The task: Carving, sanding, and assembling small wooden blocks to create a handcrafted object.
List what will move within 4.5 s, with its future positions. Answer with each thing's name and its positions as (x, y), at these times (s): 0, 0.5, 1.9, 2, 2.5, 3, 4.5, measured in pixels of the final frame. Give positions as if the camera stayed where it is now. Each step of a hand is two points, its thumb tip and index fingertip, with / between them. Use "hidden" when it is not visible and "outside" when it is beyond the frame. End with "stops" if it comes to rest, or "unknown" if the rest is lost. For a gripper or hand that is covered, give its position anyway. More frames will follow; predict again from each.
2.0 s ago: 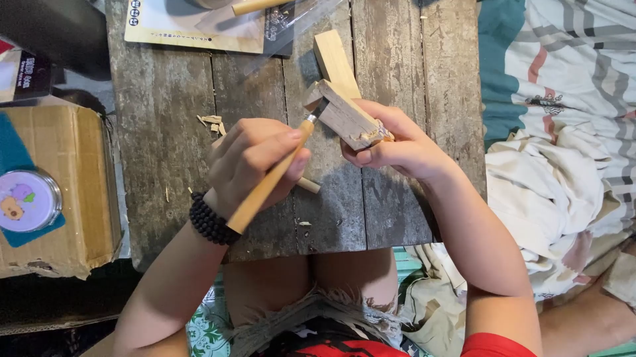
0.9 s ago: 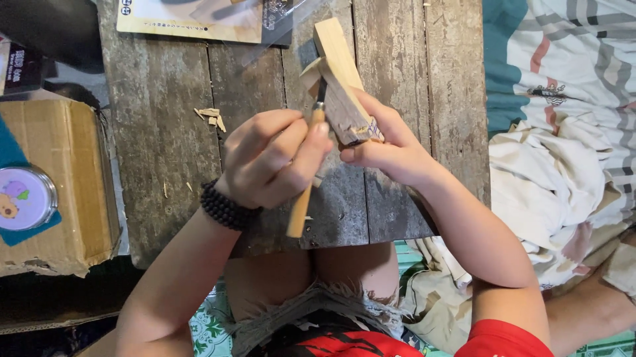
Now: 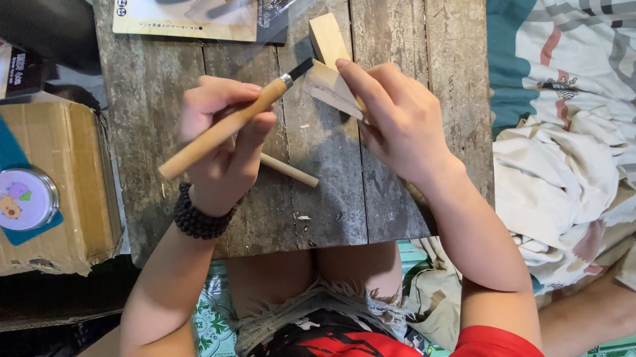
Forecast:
wooden-handled carving knife: (236, 121) (261, 106) (326, 147) (331, 147) (331, 138) (335, 132) (336, 125)
carved wooden block with ink markings: (338, 92) (334, 129) (347, 126) stops
plain rectangular wooden block: (330, 45) (330, 45) (330, 45) (330, 45) (433, 33) (384, 108) (386, 88)
left hand: (272, 118)/(250, 92) (291, 122)/(302, 83) (318, 150)/(319, 142) (315, 148)/(320, 144) (313, 143)/(323, 135) (308, 135)/(331, 127) (310, 128)/(327, 123)
right hand: (360, 113)/(345, 60) (336, 142)/(340, 113) (347, 128)/(348, 102) (350, 84)/(362, 62) (442, 79)/(456, 8) (398, 151)/(384, 104) (378, 160)/(358, 118)

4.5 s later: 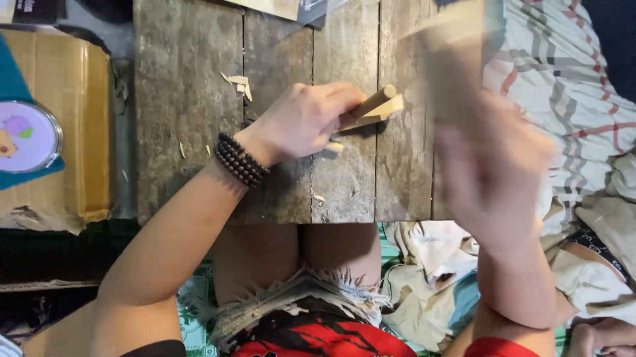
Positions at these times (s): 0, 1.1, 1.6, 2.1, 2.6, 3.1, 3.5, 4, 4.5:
wooden-handled carving knife: (366, 106) (293, 22) (311, 39) (283, 13) (275, 1) (283, 104) (304, 136) (303, 48) (271, 10)
carved wooden block with ink markings: (371, 113) (355, 41) (371, 59) (358, 93) (379, 81) (387, 70) (380, 67) (334, 88) (328, 93)
plain rectangular wooden block: (452, 60) (394, 58) (394, 41) stops
left hand: (340, 107)/(359, 103) (287, 32)/(309, 22) (299, 40)/(318, 33) (278, 20)/outside (274, 19)/outside (320, 94)/(319, 86) (343, 102)/(327, 108) (323, 64)/(320, 50) (293, 25)/(286, 4)
right hand: (424, 127)/(424, 83) (370, 64)/(403, 15) (382, 65)/outside (370, 128)/(404, 98) (403, 91)/(424, 53) (406, 78)/(425, 41) (397, 82)/(421, 50) (342, 105)/(357, 89) (338, 111)/(344, 91)

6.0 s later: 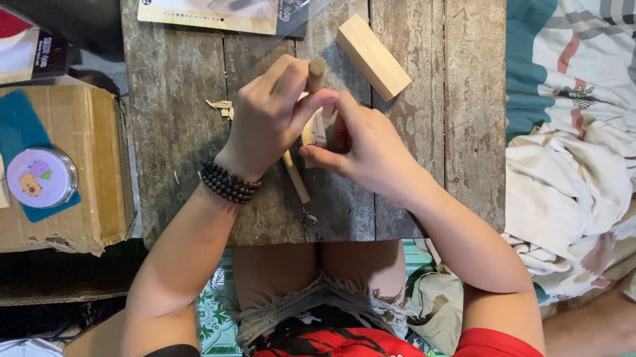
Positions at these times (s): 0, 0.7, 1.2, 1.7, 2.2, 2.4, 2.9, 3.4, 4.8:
wooden-handled carving knife: (313, 79) (319, 81) (328, 74) (322, 68) (321, 69) (322, 69) (319, 62) (252, 35) (243, 65)
carved wooden block with ink markings: (313, 131) (312, 132) (312, 132) (312, 132) (312, 132) (312, 132) (312, 132) (297, 112) (323, 108)
plain rectangular wooden block: (374, 57) (373, 27) (409, 54) (361, 62) (411, 68) (390, 65) (345, 59) (455, 40) (374, 80)
left hand: (337, 91)/(317, 73) (321, 89)/(321, 69) (327, 84)/(326, 72) (322, 81)/(324, 69) (324, 85)/(321, 78) (321, 82)/(322, 76) (317, 80)/(317, 75) (282, 60)/(295, 53) (284, 82)/(278, 57)
right hand: (308, 154)/(313, 103) (383, 58)/(388, 6) (439, 79)/(482, 23) (372, 88)/(375, 2) (384, 89)/(387, 60) (370, 83)/(357, 27) (358, 85)/(343, 11) (436, 66)/outside (323, 132)/(345, 43)

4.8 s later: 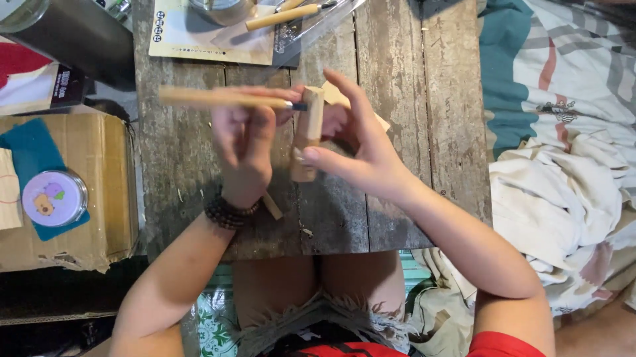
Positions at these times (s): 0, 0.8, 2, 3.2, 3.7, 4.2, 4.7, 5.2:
wooden-handled carving knife: (234, 100) (238, 104) (278, 196) (300, 221) (319, 231) (327, 235) (291, 250) (295, 149)
carved wooden block with ink markings: (308, 134) (346, 158) (343, 150) (349, 152) (362, 177) (361, 193) (344, 168) (320, 164)
left hand: (270, 113)/(264, 91) (240, 106)/(248, 102) (315, 166)/(302, 156) (328, 201)/(329, 199) (336, 223)/(346, 220) (344, 226)/(355, 233) (330, 210)/(339, 212) (320, 145)/(319, 133)
right hand: (310, 155)/(324, 77) (340, 157)/(312, 139) (331, 149)/(308, 125) (339, 159)/(340, 119) (343, 164)/(345, 146) (333, 180)/(339, 174) (321, 177)/(323, 157) (305, 166)/(315, 115)

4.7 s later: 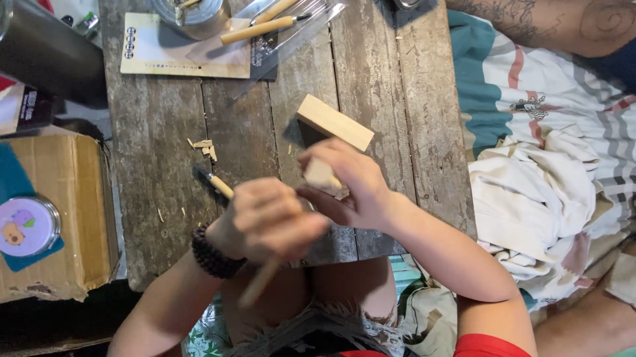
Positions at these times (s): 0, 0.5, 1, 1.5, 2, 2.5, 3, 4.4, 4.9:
wooden-handled carving knife: (273, 263) (273, 162) (279, 152) (288, 143) (287, 144) (307, 142) (306, 145) (297, 147) (298, 146)
carved wooden block with ink markings: (324, 178) (301, 174) (299, 186) (304, 189) (304, 188) (306, 189) (294, 190) (299, 193) (299, 193)
plain rectangular wooden block: (335, 123) (335, 123) (335, 123) (335, 123) (335, 123) (335, 123) (335, 123) (342, 142) (337, 134)
left hand: (311, 220)/(320, 222) (297, 157)/(297, 144) (298, 151)/(285, 150) (301, 151)/(283, 152) (304, 152)/(286, 155) (313, 150)/(299, 141) (314, 155)/(298, 145) (301, 149)/(297, 139) (297, 150)/(296, 131)
right hand: (302, 188)/(303, 168) (286, 177)/(294, 126) (278, 190)/(285, 144) (284, 186)/(301, 145) (287, 187)/(309, 161) (314, 161)/(325, 146) (287, 223)/(312, 212) (355, 178)/(349, 141) (347, 172)/(333, 127)

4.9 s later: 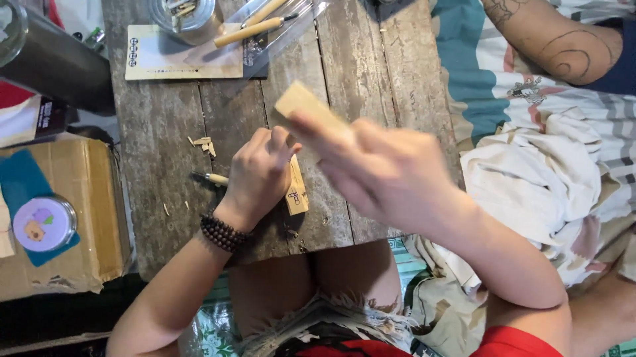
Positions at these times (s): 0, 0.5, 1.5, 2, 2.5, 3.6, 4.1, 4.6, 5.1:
wooden-handled carving knife: (291, 141) (288, 132) (289, 135) (231, 130) (230, 131) (292, 164) (280, 166) (283, 169) (288, 162)
carved wooden block with ink markings: (295, 183) (295, 183) (295, 183) (282, 163) (292, 156) (322, 155) (321, 160) (328, 163) (323, 154)
plain rectangular wooden block: (316, 119) (338, 103) (322, 107) (321, 79) (317, 96) stops
left hand: (290, 145)/(288, 126) (290, 140)/(286, 130) (295, 145)/(285, 134) (266, 138)/(274, 129) (241, 131)/(262, 129) (305, 167)/(294, 165) (295, 162)/(283, 160) (284, 157)/(271, 158) (302, 165)/(291, 171)
right hand: (333, 158)/(314, 115) (327, 163)/(313, 109) (325, 151)/(320, 98) (326, 103)/(331, 49) (301, 165)/(293, 106) (308, 176)/(307, 130) (305, 177)/(306, 132) (313, 172)/(306, 138) (313, 173)/(305, 134)

